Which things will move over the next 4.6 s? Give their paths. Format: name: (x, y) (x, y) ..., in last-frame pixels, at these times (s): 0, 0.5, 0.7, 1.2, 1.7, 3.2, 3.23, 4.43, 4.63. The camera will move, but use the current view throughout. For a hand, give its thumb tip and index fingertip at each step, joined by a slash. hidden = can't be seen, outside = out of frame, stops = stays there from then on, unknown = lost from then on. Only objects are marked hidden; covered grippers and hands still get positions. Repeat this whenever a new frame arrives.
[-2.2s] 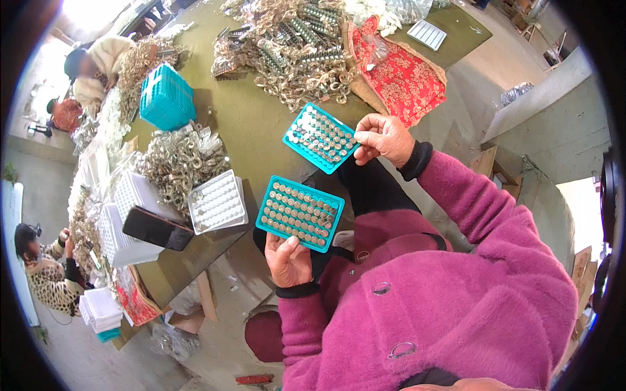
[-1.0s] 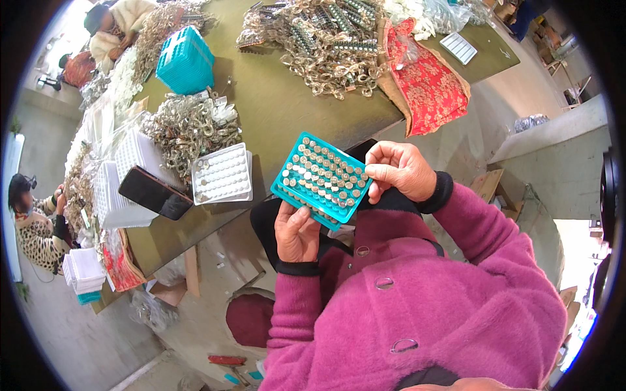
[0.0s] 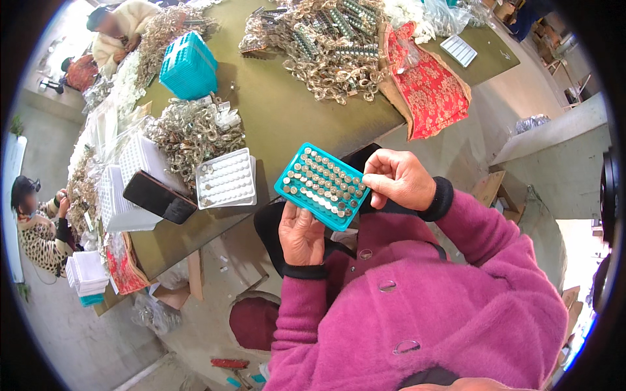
teal tray of button batteries: (323, 186) (322, 191) (318, 179) (304, 121) (306, 120) (277, 110) stops
left hand: (306, 209)/(300, 185) (307, 202)/(301, 181) (299, 192)/(295, 171) (279, 127)/(285, 122) (287, 128)/(288, 125) (146, 248)/(134, 251) (151, 247)/(137, 250) (178, 216)/(144, 228) (179, 213)/(140, 227)
right hand: (367, 179)/(368, 179) (355, 184)/(354, 167) (353, 173)/(337, 159) (332, 120)/(320, 110) (330, 119)/(330, 121) (211, 88)/(220, 71) (212, 87)/(219, 69) (174, 193)/(169, 160) (181, 205)/(169, 166)

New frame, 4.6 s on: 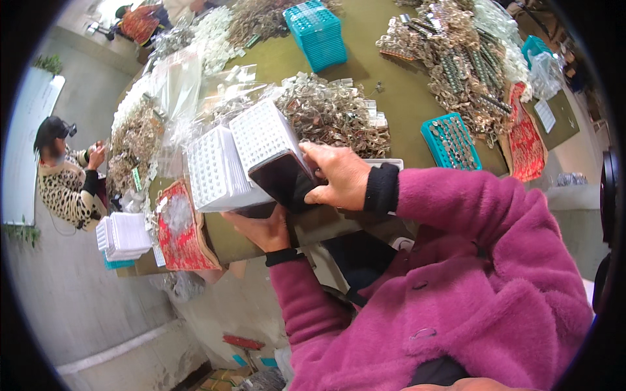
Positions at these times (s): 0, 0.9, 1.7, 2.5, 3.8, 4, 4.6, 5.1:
black smartphone: (285, 181) (254, 187) (253, 197) (254, 205) (253, 218) (258, 210) (253, 204) (249, 200)
stack of white trays: (266, 136) (246, 142) (249, 148) (241, 157) (249, 181) (244, 177) (232, 165) (239, 162)
stack of white trays: (220, 171) (205, 182) (195, 185) stops
left hand: (280, 198)/(224, 203) (258, 206)/(212, 208) (267, 227)/(241, 229) (296, 204)/(240, 218) (294, 216)/(240, 226) (292, 210)/(237, 224) (276, 218)/(227, 235) (284, 203)/(234, 213)
right hand: (310, 196)/(300, 149) (277, 201)/(277, 160) (288, 202)/(282, 187) (267, 170)/(273, 154) (214, 159)/(214, 163) (235, 168)/(231, 162) (282, 214)/(282, 207) (278, 189)/(277, 182)

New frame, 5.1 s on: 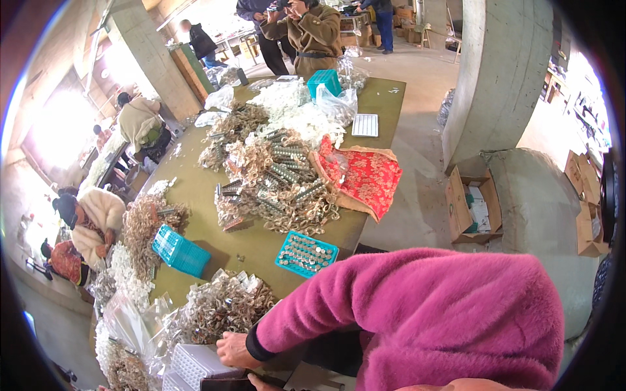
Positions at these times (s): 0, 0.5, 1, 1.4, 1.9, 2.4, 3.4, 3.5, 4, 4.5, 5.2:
small metal tool: hidden hidden hidden (330, 328) (363, 310) (392, 318) (384, 312) (380, 311) (362, 308) (368, 301) (372, 291)
left hand: (249, 373)/outside (249, 377)/outside (283, 381)/(274, 378) (325, 345)/(318, 345) (357, 324)/(349, 325) (385, 324)/(379, 322) (382, 325)/(379, 325) (382, 323)/(379, 324) (364, 318)/(361, 318) (366, 312)/(362, 313) (367, 302)/(362, 303)
right hand: (237, 367)/(234, 364) (210, 350)/(207, 348) (291, 375)/(292, 372) (334, 320)/(320, 321) (350, 295)/(332, 292) (390, 317)/(387, 314) (382, 322)/(375, 324) (382, 320)/(374, 321) (362, 313)/(357, 312) (370, 306)/(362, 300) (374, 294)/(368, 293)

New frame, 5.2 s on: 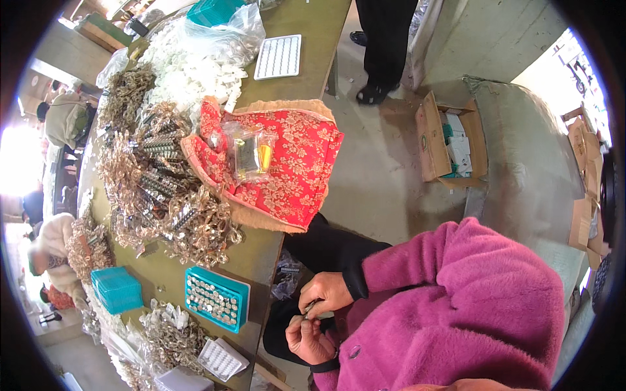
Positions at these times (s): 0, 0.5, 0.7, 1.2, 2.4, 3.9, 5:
small clear bag with yellow contents: (251, 156) (251, 156) (251, 156) (251, 156) hidden outside hidden
red floral cloth: (274, 164) (274, 164) (274, 164) (274, 164) (245, 139) (263, 162) (263, 162)
small metal tool: (311, 308) (319, 283) (309, 288) (271, 258) (281, 110) (243, 233) (193, 278)
left hand: (306, 322)/(301, 321) (315, 297)/(309, 295) (311, 300)/(303, 294) (310, 319)/(301, 313) (269, 152)/(255, 143) outside (178, 322)/(174, 321)
right hand: (312, 318)/(306, 311) (316, 292)/(309, 291) (308, 292)/(302, 292) (271, 263)/(266, 261) (285, 111)/(283, 108) (235, 228)/(228, 218) (193, 294)/(192, 286)

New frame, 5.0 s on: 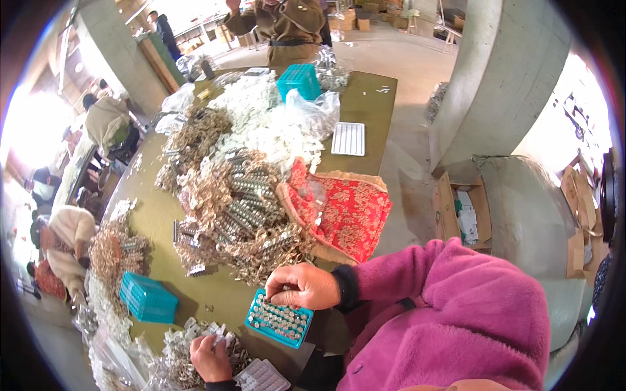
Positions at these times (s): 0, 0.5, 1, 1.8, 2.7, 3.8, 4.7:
small metal tool: (276, 291) hidden hidden (314, 365) (316, 375) (318, 371) hidden
small white keychain light: (217, 340) (278, 346) (301, 361) (310, 375) (311, 383) outside outside
left hand: (216, 342)/(213, 340) (282, 350)/(280, 353) (304, 353)/(295, 340) (320, 366)/(303, 363) (322, 377)/(304, 370) (316, 388)/(300, 385) outside
right hand: (274, 304)/(272, 299) (284, 341)/(281, 337) (308, 354)/(305, 350) (320, 360)/(313, 361) (324, 371)/(317, 374) (316, 378)/(318, 373) outside

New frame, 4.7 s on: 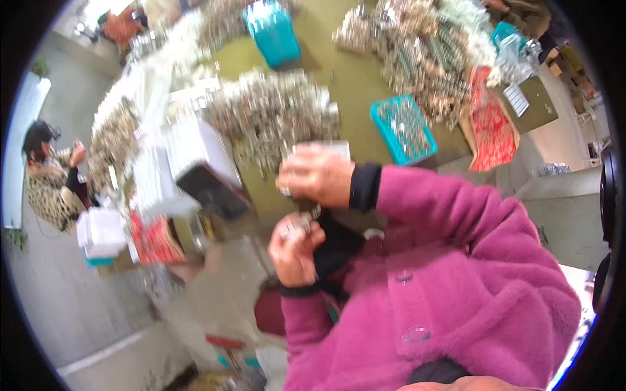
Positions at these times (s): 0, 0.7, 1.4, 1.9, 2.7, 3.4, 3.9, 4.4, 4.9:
white tray with a few batteries: (321, 156) (316, 163) (317, 163) (319, 174) (320, 172) (321, 172) (321, 171) (332, 169) (332, 169)
small white keychain light: (295, 228) (286, 203) (283, 198) (282, 195) (282, 195) (289, 195) (297, 196) (317, 209) (338, 208)
left hand: (299, 234)/(294, 217) (296, 207)/(292, 195) (289, 202)/(286, 192) (290, 198)/(285, 185) (285, 196)/(281, 188) (297, 200)/(291, 188) (308, 204)/(296, 188) (328, 217)/(317, 201) (350, 221)/(340, 207)
right hand: (300, 193)/(288, 185) (301, 199)/(296, 189) (294, 195)/(295, 189) (294, 192)/(295, 186) (297, 191)/(300, 183) (323, 173)/(314, 164) (318, 172)/(317, 164) (338, 209)/(332, 198) (348, 212)/(351, 210)

